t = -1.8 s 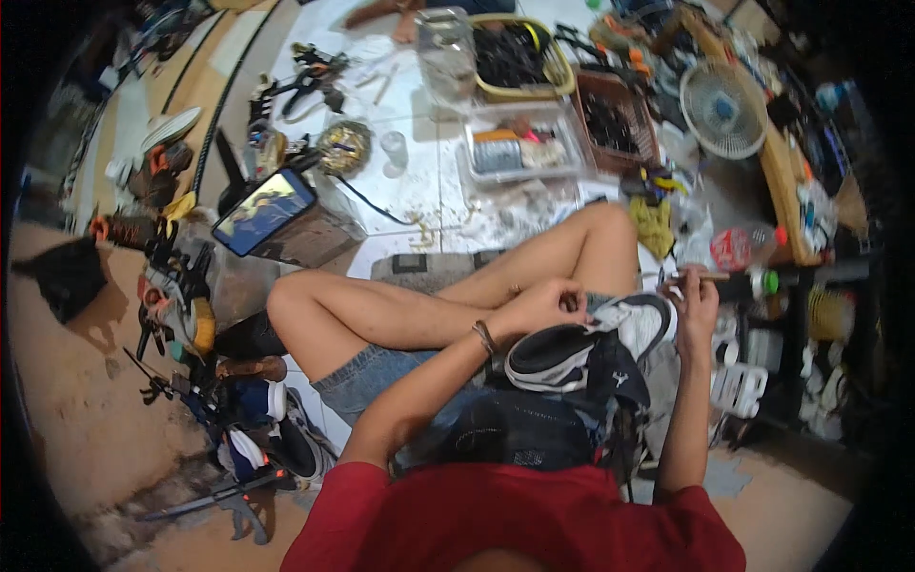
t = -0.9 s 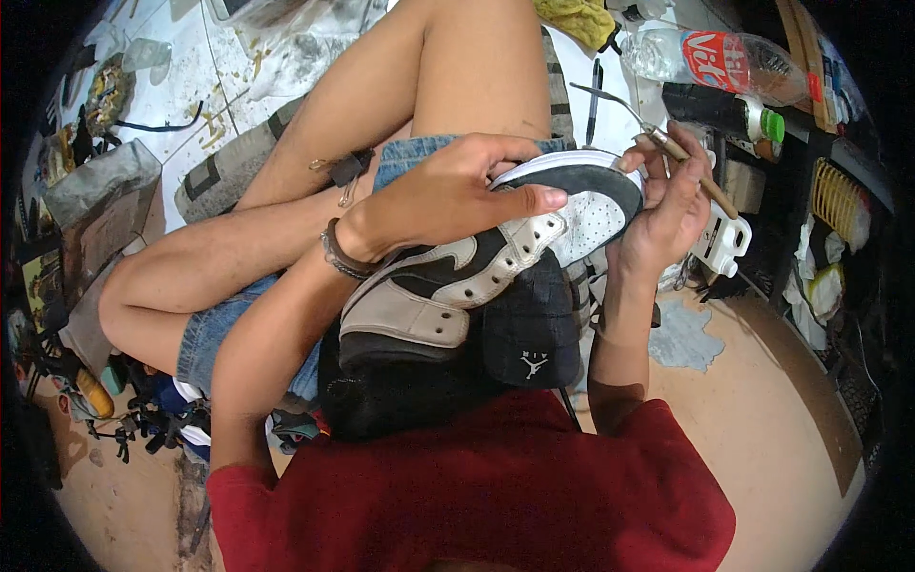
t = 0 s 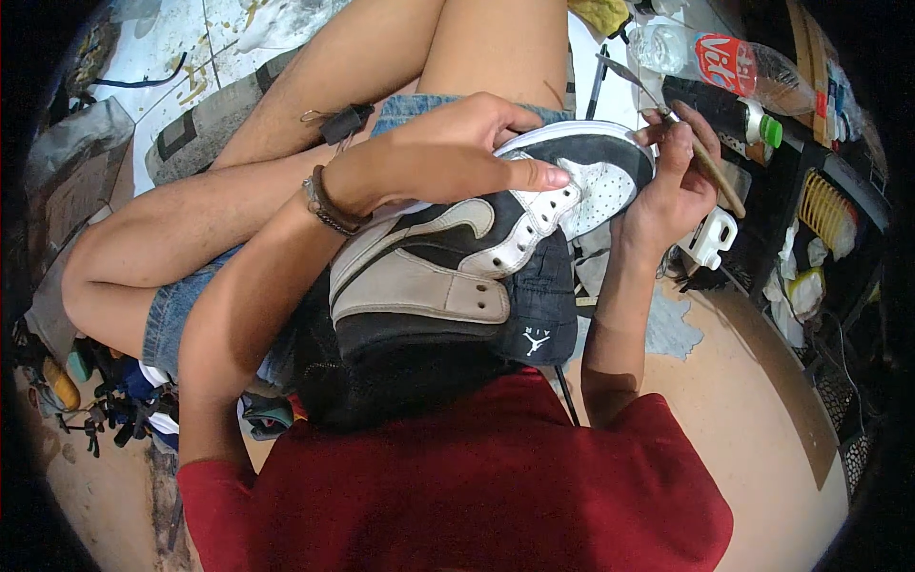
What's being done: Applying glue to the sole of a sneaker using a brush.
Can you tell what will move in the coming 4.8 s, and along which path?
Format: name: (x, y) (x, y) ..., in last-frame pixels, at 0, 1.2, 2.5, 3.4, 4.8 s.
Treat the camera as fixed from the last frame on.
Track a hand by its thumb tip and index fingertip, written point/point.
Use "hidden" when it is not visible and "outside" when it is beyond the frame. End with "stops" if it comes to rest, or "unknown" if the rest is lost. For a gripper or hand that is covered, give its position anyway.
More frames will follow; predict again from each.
black, white and grey high-top sneaker: (486, 246) (488, 235) (502, 227) (480, 207) (461, 197)
wooden-handled glue applicator: (686, 140) (708, 123) (689, 146) (692, 113) (674, 92)
left hand: (563, 192)/(560, 165) (566, 160)/(570, 142) (580, 165)/(568, 155) (590, 139)/(578, 106) (575, 110)/(557, 111)
right hand: (676, 120)/(675, 107) (701, 104)/(692, 87) (680, 128)/(669, 123) (673, 89)/(664, 86) (641, 63)/(633, 49)

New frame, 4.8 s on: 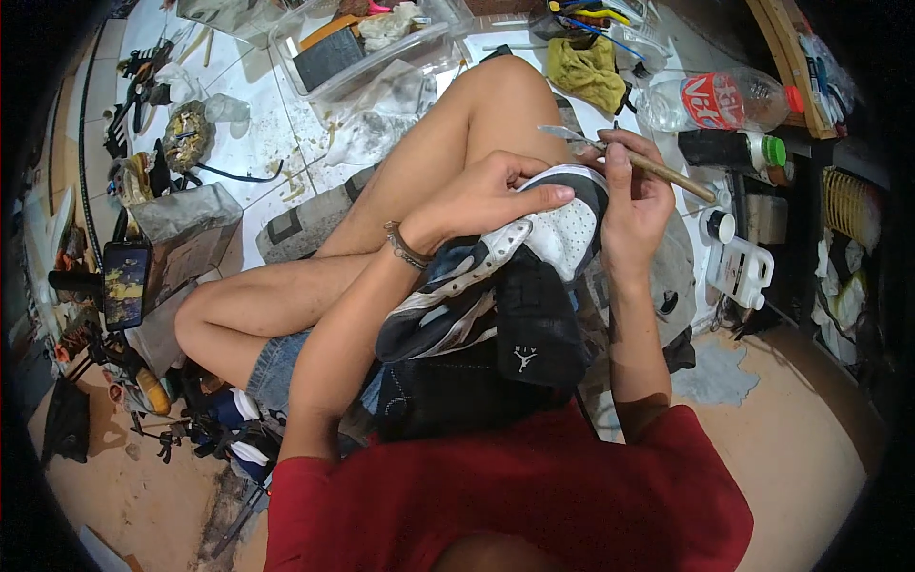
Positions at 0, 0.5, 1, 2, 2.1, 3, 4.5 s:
black, white and grey high-top sneaker: (500, 279) (511, 283) (514, 285) (505, 283) (503, 283) (519, 288) (515, 282)
wooden-handled glue applicator: (640, 160) (673, 180) (665, 182) (642, 185) (637, 179) (664, 181) (648, 170)
right hand: (606, 147)/(603, 135) (635, 164)/(633, 161) (622, 170)/(622, 174) (600, 171)/(605, 178) (595, 168)/(602, 175) (630, 168)/(623, 180) (616, 162)/(612, 174)

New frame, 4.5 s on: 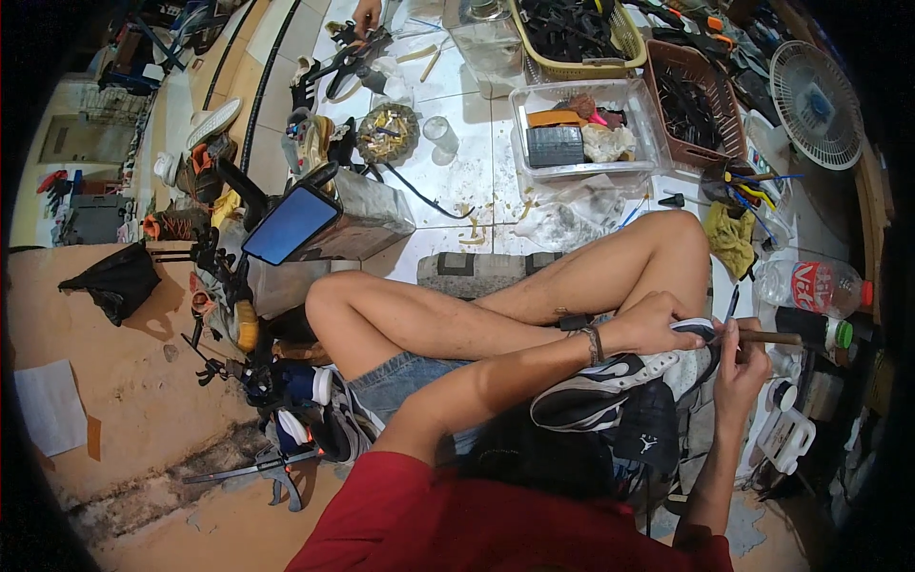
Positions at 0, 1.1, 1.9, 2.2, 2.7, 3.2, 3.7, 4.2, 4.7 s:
black, white and grey high-top sneaker: (629, 392) (629, 384) (646, 383) (650, 386) (636, 390) (631, 389) (627, 382) stops
wooden-handled glue applicator: (755, 336) (743, 321) (767, 318) (774, 318) (760, 319) (761, 327) (757, 317) stops
right hand: (737, 324)/(730, 332) (734, 317)/(728, 325) (747, 308)/(745, 314) (755, 307)/(752, 308) (740, 311)/(737, 320) (743, 317)/(736, 327) (735, 309)/(728, 318) stops

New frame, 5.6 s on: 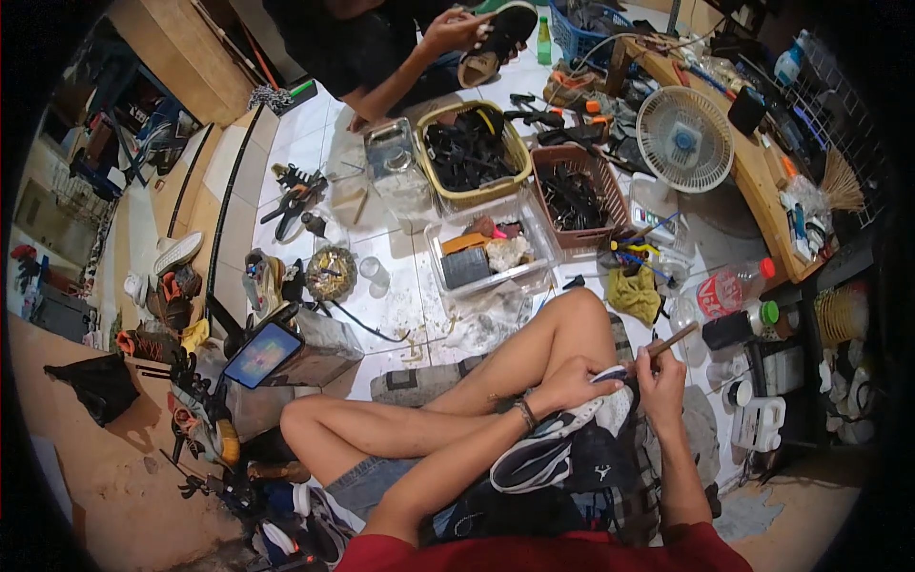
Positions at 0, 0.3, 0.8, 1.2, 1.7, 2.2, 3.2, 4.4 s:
wooden-handled glue applicator: (663, 346) (661, 348) (668, 348) (670, 346) (664, 343) (662, 343) (655, 328) (694, 336)
left hand: (617, 389)/(608, 385) (617, 388)/(608, 386) (622, 384)/(615, 385) (620, 388)/(616, 383) (619, 384)/(614, 381) (617, 382)/(610, 378) (614, 379)/(602, 380) (618, 365)/(618, 378)
right hand: (641, 349)/(641, 362) (638, 352)/(638, 362) (642, 351)/(641, 360) (643, 349)/(645, 360) (638, 349)/(640, 359) (637, 347)/(636, 357) (632, 338)/(637, 346) (673, 328)/(662, 337)

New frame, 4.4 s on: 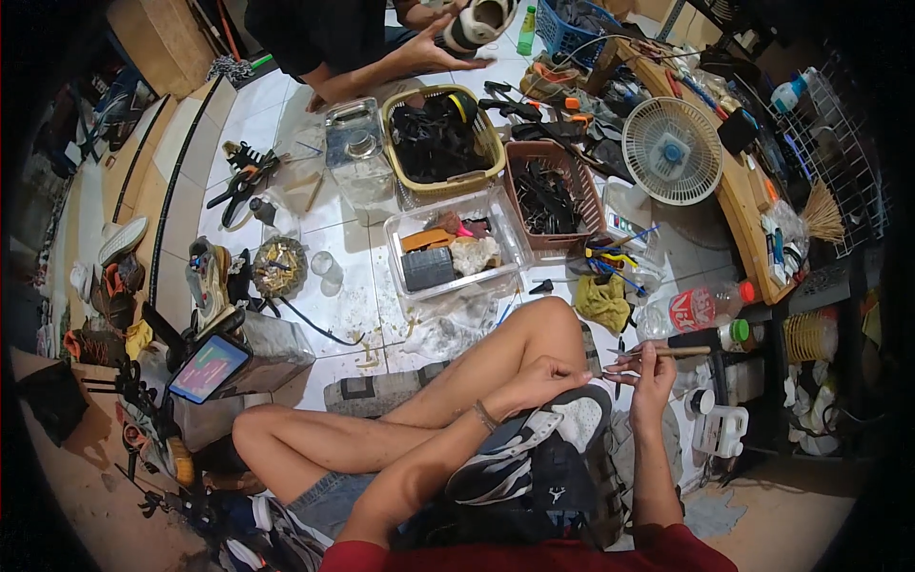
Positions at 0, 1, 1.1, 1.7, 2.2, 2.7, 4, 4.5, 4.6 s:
wooden-handled glue applicator: (668, 352) (562, 304) (565, 304) (572, 294) (567, 297) (570, 296) (559, 300) stops
left hand: (588, 378)/(586, 389) (429, 381)/(420, 398) (425, 374)/(418, 397) (442, 385)/(447, 390) (450, 401)/(447, 396) (444, 393)/(450, 388) (348, 359)/(360, 341) (302, 319)/(309, 301) (306, 334)/(311, 317)
right hand: (647, 343)/(635, 351) (541, 292)/(538, 297) (544, 290)/(541, 295) (552, 284)/(549, 292) (550, 285)/(547, 293) (550, 284)/(547, 293) (544, 291)/(545, 294) stops

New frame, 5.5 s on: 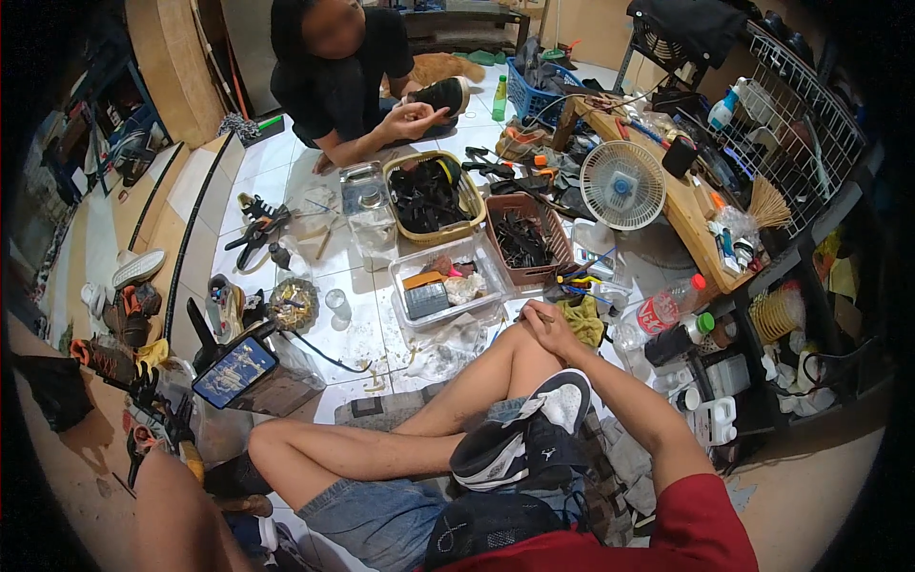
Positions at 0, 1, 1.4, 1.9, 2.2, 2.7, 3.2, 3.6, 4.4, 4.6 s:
left hand: (293, 423)/(295, 413) (382, 384)/(383, 404) (385, 391)/(381, 413) (379, 385)/(384, 408) (374, 382)/(380, 403) (378, 383)/(381, 393) (384, 388)/(391, 391) (401, 400)/(392, 410) stops

